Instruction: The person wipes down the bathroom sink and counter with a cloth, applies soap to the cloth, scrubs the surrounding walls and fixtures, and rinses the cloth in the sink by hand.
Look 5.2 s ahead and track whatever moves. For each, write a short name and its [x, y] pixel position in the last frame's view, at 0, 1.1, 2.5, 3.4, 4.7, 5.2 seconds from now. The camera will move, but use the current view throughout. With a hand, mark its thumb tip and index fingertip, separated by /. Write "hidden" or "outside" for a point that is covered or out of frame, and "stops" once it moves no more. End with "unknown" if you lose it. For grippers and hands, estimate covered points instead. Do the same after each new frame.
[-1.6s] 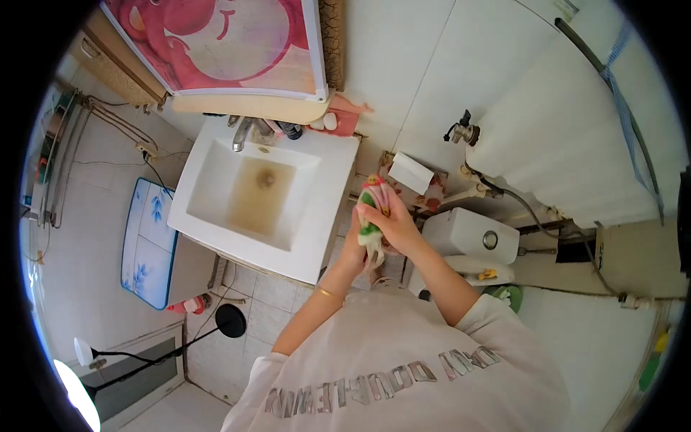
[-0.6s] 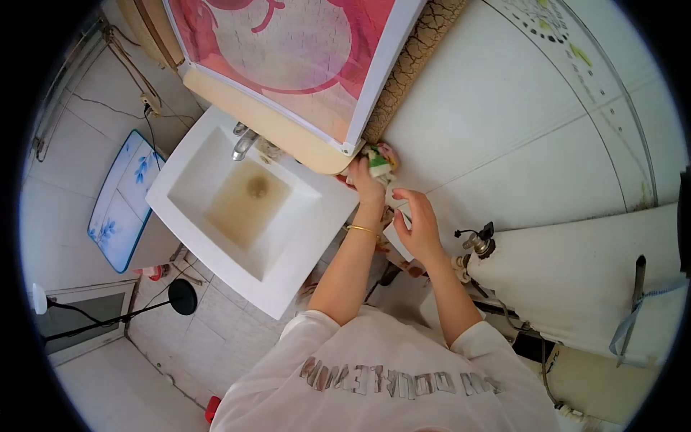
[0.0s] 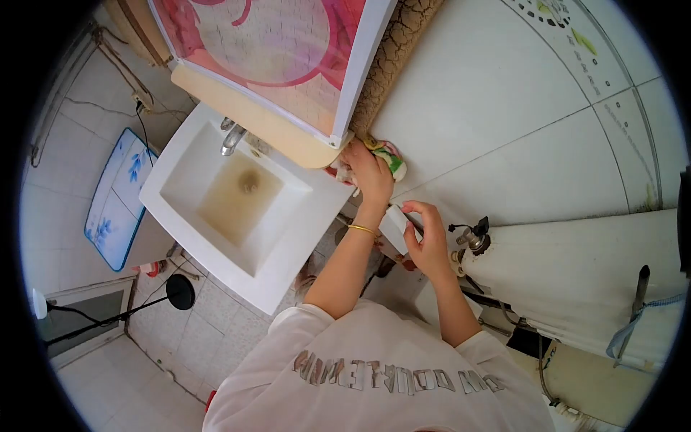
colorful patterned cloth: [384, 160] [374, 165] [382, 143] [365, 229] [423, 196] [414, 175]
left hand: [372, 157]/[353, 135] [391, 178]/[378, 171] [404, 167]/[404, 158] [351, 219]/[346, 206] [431, 213]/[417, 180] [418, 190]/[395, 154]
right hand: [412, 225]/[410, 205] [411, 248]/[408, 233] [434, 270]/[437, 254] [372, 237]/[376, 224] [445, 226]/[437, 214] [432, 208]/[439, 191]

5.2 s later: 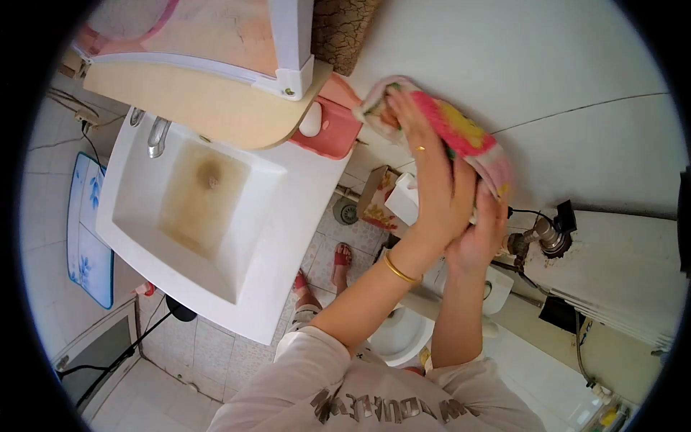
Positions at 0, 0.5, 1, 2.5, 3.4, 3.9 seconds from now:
colorful patterned cloth: [448, 132] [439, 154] [389, 191] [410, 156] [455, 177] [396, 168]
white toilet paper roll: [404, 199] [404, 199] [404, 199] [426, 216] [436, 243] [419, 237]
left hand: [458, 158]/[411, 95] [446, 177]/[417, 132] [379, 201]/[377, 174] [392, 143]/[398, 137] [439, 152]/[450, 150] [375, 140]/[388, 136]
right hand: [485, 187]/[487, 157] [464, 196]/[460, 175] [398, 223]/[397, 204] [421, 220]/[429, 201] [432, 250]/[439, 232] [429, 254]/[434, 236]

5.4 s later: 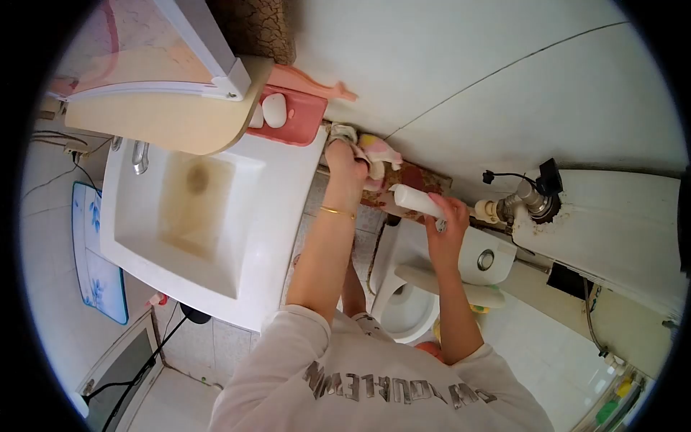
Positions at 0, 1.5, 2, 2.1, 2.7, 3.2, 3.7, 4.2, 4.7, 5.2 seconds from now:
colorful patterned cloth: [367, 151] [355, 324] [373, 327] [369, 332] [370, 328] [285, 289] [301, 198] [287, 272] [287, 248] [301, 231]
white toilet paper roll: [418, 201] [412, 174] stops
left hand: [340, 134]/[345, 123] [356, 337]/[363, 310] [367, 339]/[364, 321] [360, 336]/[358, 323] [363, 386]/[385, 373] [269, 305]/[280, 282] [274, 302]/[277, 273] [270, 301]/[276, 273] [271, 301]/[273, 272] [270, 301]/[268, 269]
right hand: [431, 218]/[434, 197] [366, 311]/[347, 299] [387, 329]/[372, 316] [384, 339]/[377, 322] [377, 322]/[368, 307] [272, 307]/[277, 286] [288, 198]/[302, 179] [272, 277]/[286, 255] [279, 240]/[287, 228] [280, 239]/[294, 216]

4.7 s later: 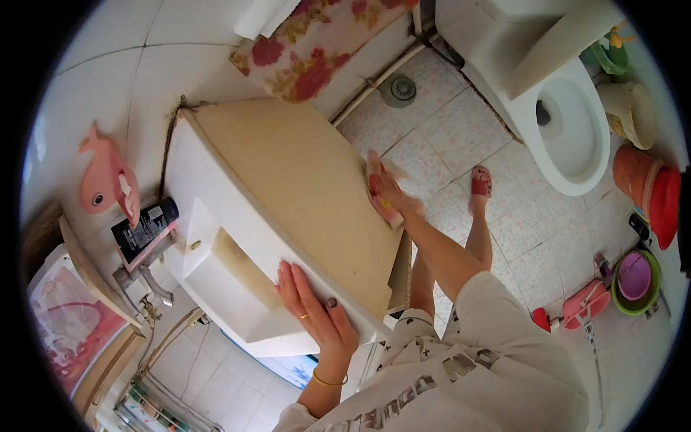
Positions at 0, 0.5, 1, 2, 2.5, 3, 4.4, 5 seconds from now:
colorful patterned cloth: [385, 191] [300, 182] [313, 132] [400, 207] [382, 275] [374, 391] [261, 395] [248, 351]
left hand: [332, 301]/[294, 268] [331, 302]/[291, 269] [332, 303]/[289, 274] [327, 307]/[290, 277] [317, 316]/[282, 296] [300, 367]/[291, 356] [260, 402]/[259, 391] [240, 350]/[244, 340]
right hand: [366, 194]/[364, 175] [288, 218]/[266, 183] [287, 122]/[284, 109] [381, 212]/[384, 197] [397, 263]/[387, 283] [444, 416]/[398, 396] [239, 374]/[241, 369] [203, 330]/[192, 324]

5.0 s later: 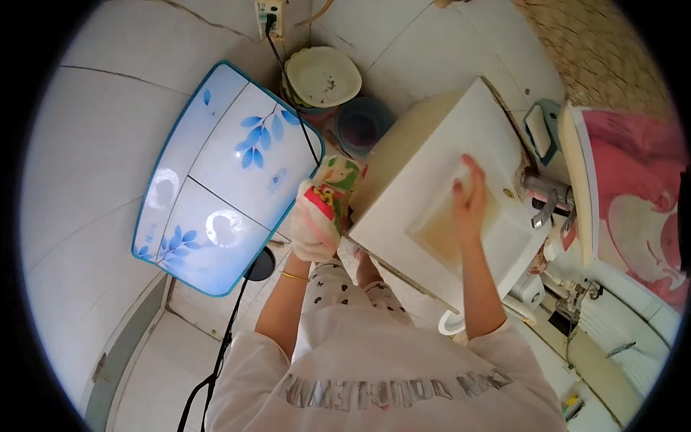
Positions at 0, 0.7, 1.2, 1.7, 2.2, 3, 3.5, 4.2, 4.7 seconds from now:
colorful patterned cloth: [326, 203] [395, 170] [443, 104] [403, 128] [406, 169] [438, 96] [402, 107] [343, 185] [422, 114]
left hand: [337, 194]/[338, 184] [395, 188]/[404, 175] [446, 123]/[448, 104] [415, 127]/[416, 125] [413, 196]/[418, 184] [447, 94]/[453, 95] [397, 97]/[392, 95] [348, 186]/[350, 184] [440, 115]/[441, 111]
right hand: [458, 182]/[466, 159] [444, 116]/[458, 95] stops

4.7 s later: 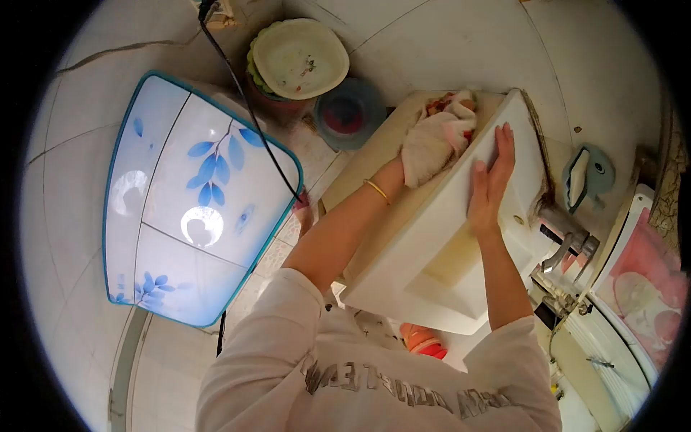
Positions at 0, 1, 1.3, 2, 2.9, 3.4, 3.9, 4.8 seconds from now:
colorful patterned cloth: [441, 135] [417, 174] [440, 137] [352, 231] [330, 190] [337, 226] [304, 310] [476, 281]
left hand: [466, 141]/[467, 134] [424, 182]/[426, 173] [447, 155]/[446, 149] [358, 256]/[359, 248] [337, 194]/[334, 187] [342, 235]/[338, 217] [331, 327]/[302, 282] [460, 292]/[464, 283]
right hand: [481, 161]/[502, 130] [478, 161]/[500, 130] [477, 161]/[498, 131] [436, 190]/[448, 150] [383, 254]/[378, 244] [374, 259]/[374, 252] [418, 290]/[397, 279] [508, 273]/[521, 259]

